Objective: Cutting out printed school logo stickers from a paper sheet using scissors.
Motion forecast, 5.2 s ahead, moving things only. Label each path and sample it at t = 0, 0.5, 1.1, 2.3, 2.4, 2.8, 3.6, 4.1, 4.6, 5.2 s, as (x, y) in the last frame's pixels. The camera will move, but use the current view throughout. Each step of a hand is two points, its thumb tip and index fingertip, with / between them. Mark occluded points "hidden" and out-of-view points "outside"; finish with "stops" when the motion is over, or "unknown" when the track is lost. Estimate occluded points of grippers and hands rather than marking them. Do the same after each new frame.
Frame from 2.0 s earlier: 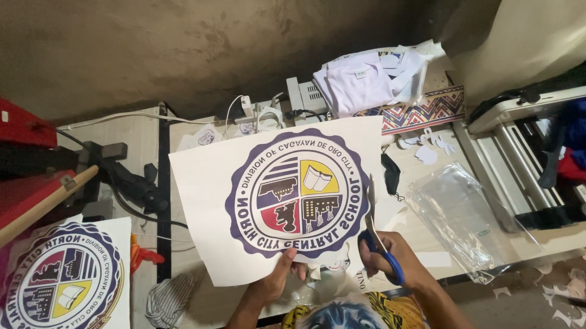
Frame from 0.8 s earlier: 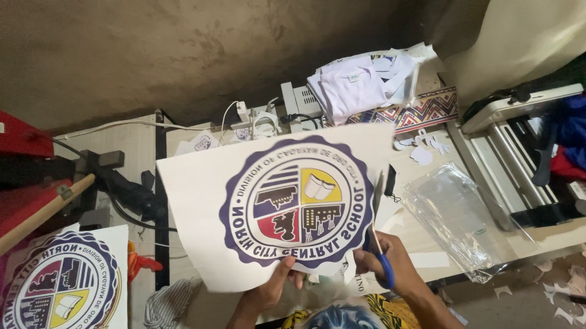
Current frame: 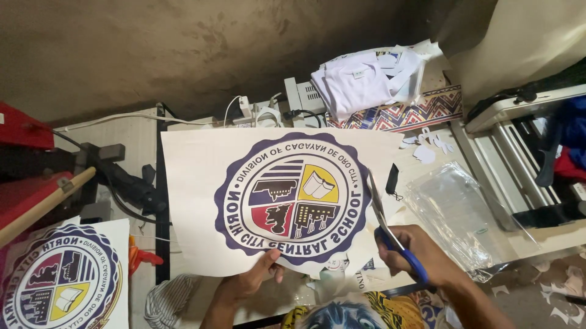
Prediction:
paper sheet with large school logo: (293, 201) (299, 206) (302, 209) (283, 205) (283, 205) (292, 211) (299, 216) (301, 214) (298, 202) (300, 204)
left hand: (277, 250)/(282, 247) (277, 254)/(282, 249) (283, 261)/(285, 253) (248, 249)/(255, 244) (249, 250)/(255, 246) (251, 253)/(257, 244) (267, 260)/(272, 249) (266, 260)/(269, 240) (252, 233)/(259, 221) (254, 234)/(260, 222)
right hand: (382, 255)/(387, 256) (376, 258)/(379, 257) (367, 253)/(364, 253) (398, 259)/(410, 261) (398, 259)/(409, 261) (384, 267)/(385, 257) (364, 255)/(360, 255) (363, 249)/(365, 254) (368, 258)/(373, 257) (366, 251)/(372, 255)

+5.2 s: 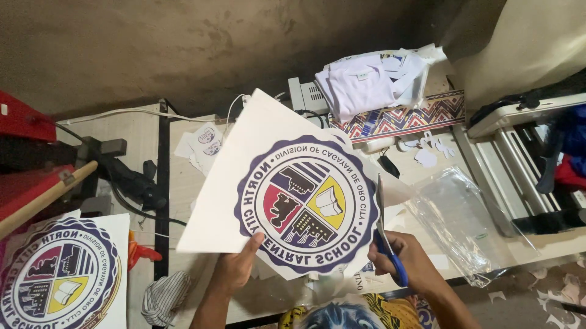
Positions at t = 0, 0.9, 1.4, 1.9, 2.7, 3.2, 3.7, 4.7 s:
paper sheet with large school logo: (304, 205) (296, 209) (293, 214) (297, 216) (310, 225) (304, 225) (293, 227) (276, 182)
blue-handled scissors: (383, 236) (385, 237) (393, 240) (382, 240) (391, 253) (389, 247) (401, 245) (371, 240)
left hand: (258, 233)/(264, 221) (242, 230)/(249, 220) (241, 231)/(245, 217) (242, 233)/(248, 222) (260, 248)/(265, 236) (251, 247)/(258, 236) (236, 243)/(241, 226) (257, 225)/(258, 200)
right hand: (368, 253)/(374, 258) (382, 263)/(389, 265) (393, 267)/(401, 267) (380, 269)/(382, 264) (366, 261)/(364, 264) (376, 264)/(378, 270) (399, 272)/(419, 276) (369, 266)/(376, 264)

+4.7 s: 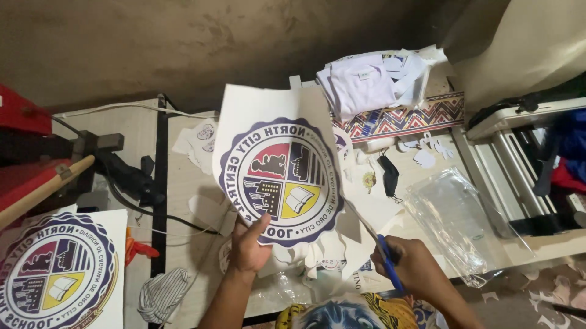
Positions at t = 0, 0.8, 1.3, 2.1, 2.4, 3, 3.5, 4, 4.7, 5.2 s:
paper sheet with large school logo: (283, 178) (309, 195) (310, 197) (317, 207) (319, 212) (306, 202) (310, 203) (306, 203) (311, 213) (317, 217)
blue-handled scissors: (377, 239) (384, 239) (387, 238) (391, 258) (391, 261) (392, 241) (394, 238) (401, 241) (396, 242) (404, 253)
left hand: (264, 220)/(264, 196) (280, 227)/(287, 222) (282, 230)/(290, 227) (300, 247)/(310, 247) (305, 253)/(314, 249) (284, 243)/(292, 238) (284, 243)/(288, 237) (271, 238)/(278, 229) (273, 244)/(278, 240) (283, 250)/(292, 248)
right hand: (374, 265)/(382, 263) (378, 266)/(379, 262) (385, 268)/(388, 268) (366, 258)/(365, 261) (365, 257)/(363, 256) (379, 264)/(384, 269) (376, 262)/(377, 259) (398, 269)/(407, 272) (391, 275)/(392, 271) (385, 270)/(376, 265)

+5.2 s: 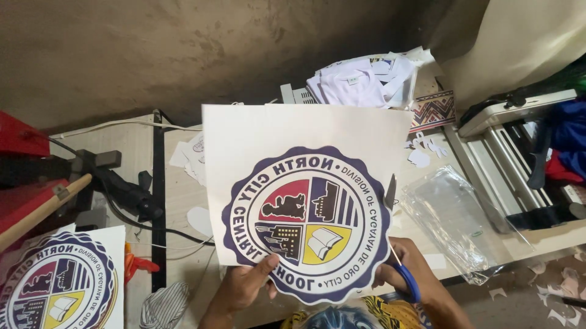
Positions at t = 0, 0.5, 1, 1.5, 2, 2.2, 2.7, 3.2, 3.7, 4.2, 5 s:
paper sheet with large school logo: (307, 220) (316, 227) (292, 209) (290, 219) (286, 222) (285, 225) (285, 231) (290, 237) (292, 240) (283, 240) (279, 244)
blue-handled scissors: (394, 251) (401, 265) (384, 233) (365, 242) (362, 242) (364, 242) (363, 248) (363, 248) (367, 261) (373, 250) (378, 255)
left hand: (274, 256)/(283, 253) (291, 266)/(296, 254) (252, 238)/(258, 227) (255, 242)/(258, 227) (251, 244)/(254, 233) (248, 244)/(253, 236) (247, 249)/(251, 237) (252, 257)/(258, 246) (253, 263)/(259, 250) (240, 256)/(246, 246) (232, 254)/(241, 241)
right hand: (376, 269)/(368, 265) (370, 254)/(368, 249) (374, 257)/(381, 261) (360, 265)/(363, 267) (360, 265)/(364, 267) (365, 268)/(372, 270) (365, 274)/(370, 275) (357, 271)/(360, 274) (353, 271)/(355, 276) (370, 272)/(382, 276) (384, 286)/(389, 282)

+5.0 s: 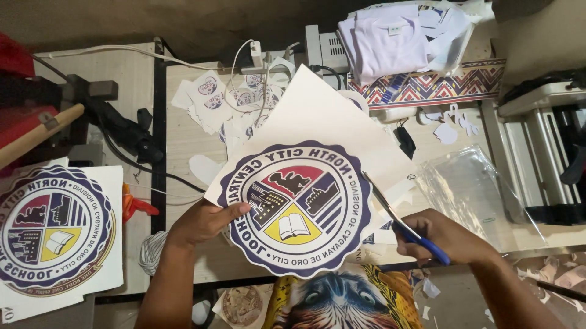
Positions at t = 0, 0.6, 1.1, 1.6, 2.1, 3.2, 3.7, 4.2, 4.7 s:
paper sheet with large school logo: (296, 199) (298, 207) (304, 207) (298, 207) (292, 212) (299, 167) (306, 173) (305, 175) (308, 178)
blue-handled scissors: (399, 223) (385, 218) (389, 228) (390, 220) (406, 219) (389, 213) (382, 218) stops
left hand: (247, 204)/(256, 192) (250, 210)/(259, 197) (257, 211)/(266, 205) (249, 210)/(257, 196) (242, 209)/(252, 193) (286, 212)/(292, 191) (297, 213)/(307, 220) (302, 217)/(307, 219) (311, 221)/(316, 220)
right hand: (401, 254)/(405, 251) (385, 248)/(387, 243) (372, 243)/(364, 237) (384, 242)/(391, 247) (414, 248)/(427, 249) (383, 236)/(390, 237) (370, 242)/(373, 239) (374, 238)/(374, 237) (365, 228)/(366, 232)

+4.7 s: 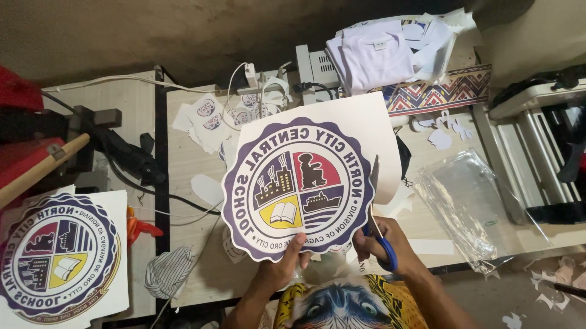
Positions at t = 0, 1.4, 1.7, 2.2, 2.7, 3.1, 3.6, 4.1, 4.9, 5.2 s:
paper sheet with large school logo: (299, 192) (301, 196) (299, 194) (291, 191) (297, 196) (299, 198) (308, 205) (298, 202) stops
blue-handled scissors: (374, 223) (381, 219) (382, 217) (387, 218) (387, 220) (384, 220) (389, 233) (389, 219) (393, 219) (397, 219)
left hand: (302, 234)/(308, 232) (299, 236)/(309, 237) (296, 235)/(304, 236) (281, 232)/(289, 222) (286, 234)/(291, 227) (289, 238)/(296, 229) (305, 246)/(311, 248) (285, 240)/(291, 231) (276, 243)/(278, 230) (273, 240)/(277, 231)
right hand: (356, 237)/(359, 242) (364, 239)/(360, 232) (366, 240)/(368, 236) (383, 244)/(392, 245) (382, 250)/(384, 247) (374, 244)/(375, 243) (365, 236)/(361, 234) (380, 244)/(384, 247) (384, 249)/(389, 245) (394, 248)/(399, 245)

